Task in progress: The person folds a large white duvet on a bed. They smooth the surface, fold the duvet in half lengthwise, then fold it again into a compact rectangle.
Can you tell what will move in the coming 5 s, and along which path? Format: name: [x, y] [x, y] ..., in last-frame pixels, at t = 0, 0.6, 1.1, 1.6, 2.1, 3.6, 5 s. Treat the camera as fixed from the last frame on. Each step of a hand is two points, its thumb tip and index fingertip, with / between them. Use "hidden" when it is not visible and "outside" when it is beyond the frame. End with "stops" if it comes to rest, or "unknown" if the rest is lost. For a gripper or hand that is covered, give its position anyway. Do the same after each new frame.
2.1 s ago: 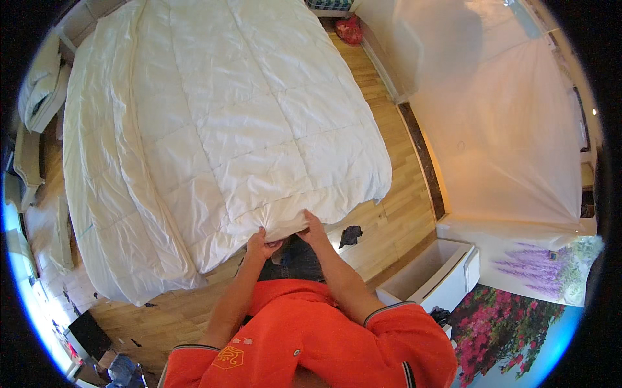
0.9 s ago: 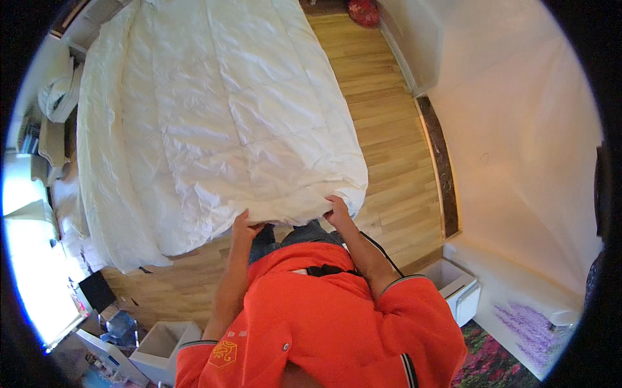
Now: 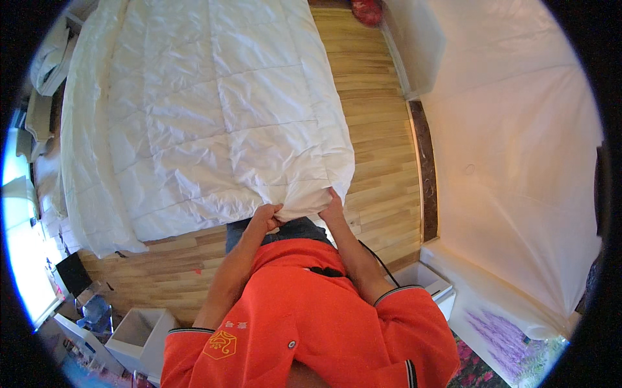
large white quilted duvet: [204, 112] [180, 124] [156, 126] [163, 133] [157, 151] [155, 147] [132, 123]
left hand: [282, 201]/[283, 203] [285, 213]/[281, 210] [278, 209]/[273, 205] [270, 218]/[265, 212] [250, 214]/[244, 206] [199, 219]/[197, 220] [175, 207]/[175, 206]
right hand: [331, 185]/[322, 182] [246, 189]/[249, 172] [213, 210]/[205, 202] [208, 223]/[201, 219] [203, 229]/[200, 218] [219, 200]/[220, 190] [167, 134]/[183, 140]

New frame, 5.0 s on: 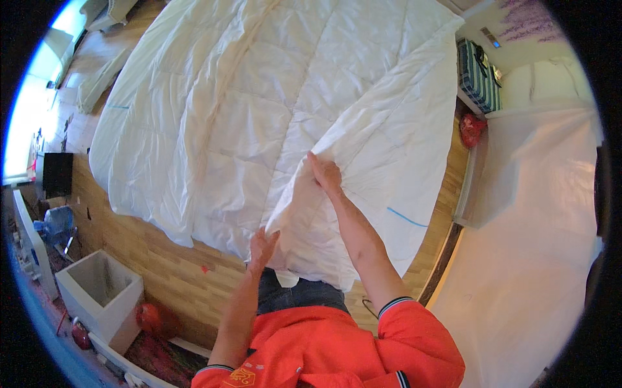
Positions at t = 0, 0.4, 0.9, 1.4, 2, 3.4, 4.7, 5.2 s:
large white quilted duvet: [277, 112] [260, 114] [241, 125] [243, 130] [238, 141] [265, 141] [281, 168] [301, 138]
left hand: [276, 234]/[271, 230] [252, 222]/[250, 224] [222, 225]/[222, 225] [221, 223]/[217, 223] [225, 232]/[203, 242] [318, 265]/[320, 261] [320, 276]/[313, 271] [303, 280]/[301, 273]
right hand: [310, 158]/[319, 174] [290, 146]/[293, 157] [243, 150]/[251, 151] [266, 223]/[267, 204] [289, 252]/[289, 232] [325, 254]/[326, 250] [332, 247]/[331, 248] [338, 221]/[333, 221]

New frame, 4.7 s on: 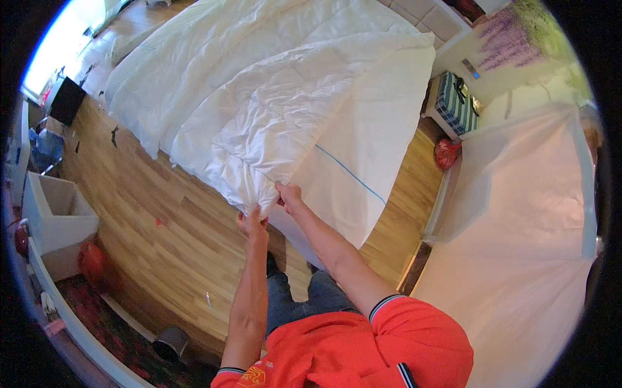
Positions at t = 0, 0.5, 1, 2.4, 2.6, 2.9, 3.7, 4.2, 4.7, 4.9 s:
large white quilted duvet: [248, 87] [269, 75] [292, 50] [308, 43] [315, 38] [320, 33] [340, 27] [338, 27] [345, 24] [352, 20]
left hand: [257, 204]/[252, 204] [239, 209]/[240, 205] [265, 171]/[269, 168] [324, 97]/[322, 101] [336, 78]/[335, 82] [332, 85]/[332, 88] [366, 57]/[359, 56] [370, 59]/[361, 47] [375, 49]/[369, 42] [386, 46]/[381, 38]
right hand: [276, 182]/[275, 185] [285, 149]/[281, 153] [285, 148]/[284, 150] [344, 74]/[339, 77] [345, 73]/[341, 78] [363, 56]/[366, 63] [377, 50]/[373, 50] [392, 49]/[388, 46] [390, 44]/[389, 43] [389, 45]/[387, 42]

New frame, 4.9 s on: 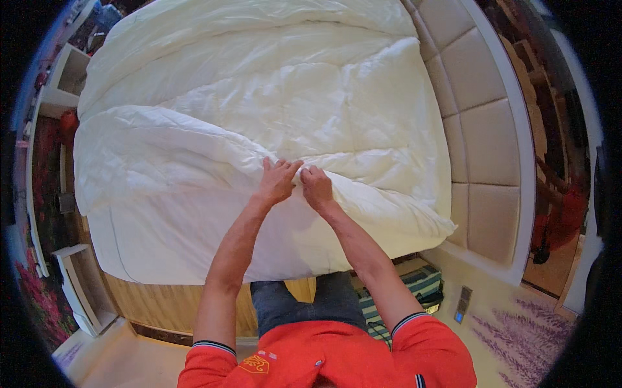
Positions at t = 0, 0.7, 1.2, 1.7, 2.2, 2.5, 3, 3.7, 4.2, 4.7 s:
large white quilted duvet: [262, 102] [300, 98] [307, 95] [325, 92] [338, 80] [336, 75] [344, 65] [337, 69] [327, 69] [324, 65]
left hand: [287, 181]/[295, 162] [301, 169]/[303, 160] [312, 143]/[319, 131] [360, 147]/[362, 132] [337, 128]/[336, 120] [350, 138]/[348, 124] [339, 68]/[332, 51] [340, 132]/[333, 112] [342, 159]/[338, 133] [342, 158]/[342, 133]
right hand: [305, 182]/[305, 175] [354, 172]/[354, 164] [383, 181]/[389, 170] [379, 156]/[387, 144] [414, 185]/[437, 184] [417, 180]/[425, 172] [426, 115]/[444, 104] [418, 145]/[426, 140] [427, 142]/[438, 141] [436, 96]/[436, 96]

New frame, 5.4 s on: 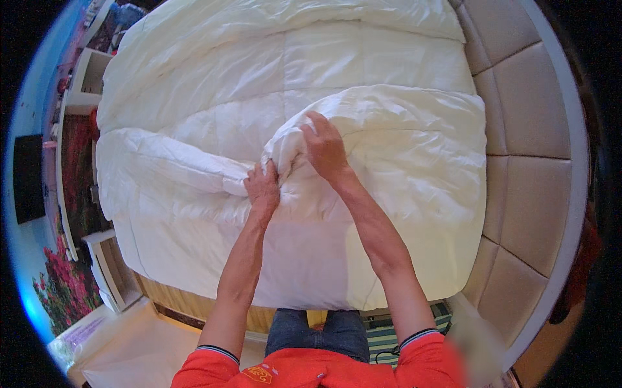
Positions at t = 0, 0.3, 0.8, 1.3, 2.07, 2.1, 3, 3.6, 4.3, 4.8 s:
large white quilted duvet: [282, 107] [274, 116] [271, 114] [313, 111] [323, 104] [324, 105] [360, 97] [333, 89] [331, 77] [298, 87]
left hand: [273, 173]/[268, 162] [246, 172]/[251, 160] [247, 127]/[232, 108] [273, 169]/[259, 147] [276, 223]/[286, 203] [276, 223]/[286, 203] [340, 230]/[361, 215] [331, 132]/[318, 115] [339, 95]/[322, 81] [321, 132]/[321, 116]
right hand: [310, 138]/[305, 126] [307, 145]/[299, 132] [297, 118]/[295, 94] [311, 164]/[320, 141] [352, 224]/[344, 203] [353, 223]/[345, 203] [460, 214]/[462, 213] [430, 149]/[447, 144] [438, 127]/[448, 123] [431, 130]/[446, 122]

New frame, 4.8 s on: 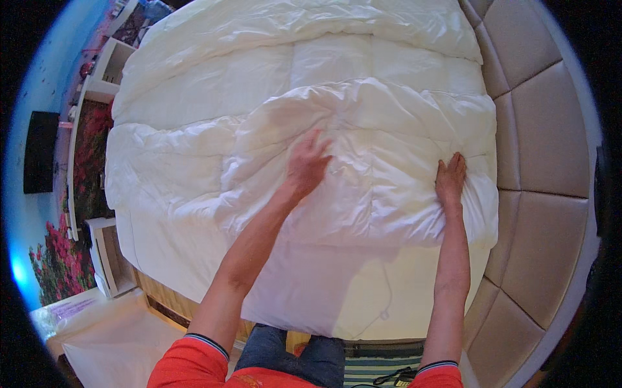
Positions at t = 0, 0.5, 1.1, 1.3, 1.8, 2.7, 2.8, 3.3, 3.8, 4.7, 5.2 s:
large white quilted duvet: [306, 107] [255, 118] [219, 122] [228, 132] [203, 138] [200, 122] [195, 123] [198, 126] [196, 126] [163, 131] [171, 131]
left hand: [326, 157]/[327, 141] [204, 145]/[196, 133] [200, 128]/[186, 116] [224, 156]/[217, 136] [193, 202]/[180, 187] [161, 177]/[159, 170] [160, 166]/[158, 158] [163, 132]/[164, 123] [164, 128]/[165, 122] [153, 178]/[146, 166] [150, 197]/[144, 190]
right hand: [442, 162]/[459, 154] [245, 187]/[245, 166] [240, 174]/[248, 150] [248, 167]/[257, 145] [252, 164]/[260, 142] [213, 202]/[224, 187] [218, 203]/[227, 186] [227, 202]/[233, 184] [178, 175]/[180, 158] [165, 181]/[164, 164] [173, 220]/[168, 196]

